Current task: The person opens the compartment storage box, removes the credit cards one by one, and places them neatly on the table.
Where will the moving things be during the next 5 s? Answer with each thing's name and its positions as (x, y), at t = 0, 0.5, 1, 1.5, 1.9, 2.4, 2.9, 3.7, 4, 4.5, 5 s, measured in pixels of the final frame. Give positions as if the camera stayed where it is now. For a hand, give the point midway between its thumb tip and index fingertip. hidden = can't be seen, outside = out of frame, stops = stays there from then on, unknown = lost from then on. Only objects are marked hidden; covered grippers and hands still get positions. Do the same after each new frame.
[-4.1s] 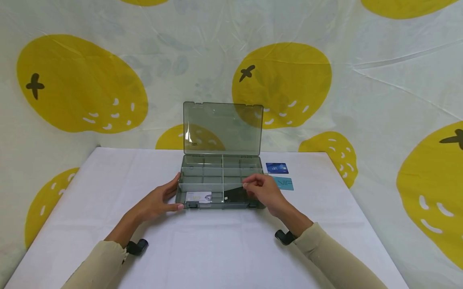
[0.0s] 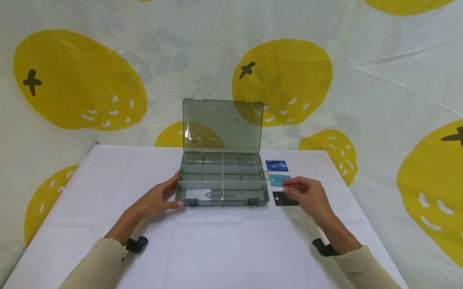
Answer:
white credit card: (198, 194) (198, 194) (198, 194) (198, 194) (198, 194) (191, 195) (191, 194) (191, 190) (191, 190) (193, 187) (212, 185)
right hand: (289, 186) (260, 187) (231, 184) (213, 184) (204, 185) (195, 186) (193, 188) (195, 185) (195, 188) (206, 183) (226, 180)

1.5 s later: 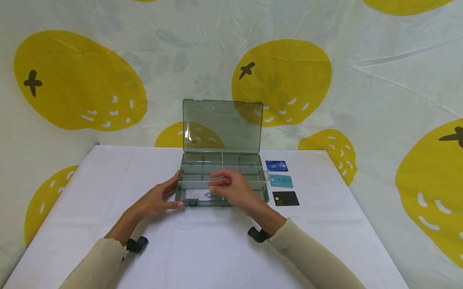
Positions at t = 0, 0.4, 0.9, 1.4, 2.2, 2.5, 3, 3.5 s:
white credit card: (198, 195) (198, 195) (191, 195) (191, 194) (191, 190) (191, 190) (193, 187) (212, 185)
right hand: (213, 184) (204, 185) (195, 186) (193, 188) (195, 185) (195, 188) (205, 183) (226, 180)

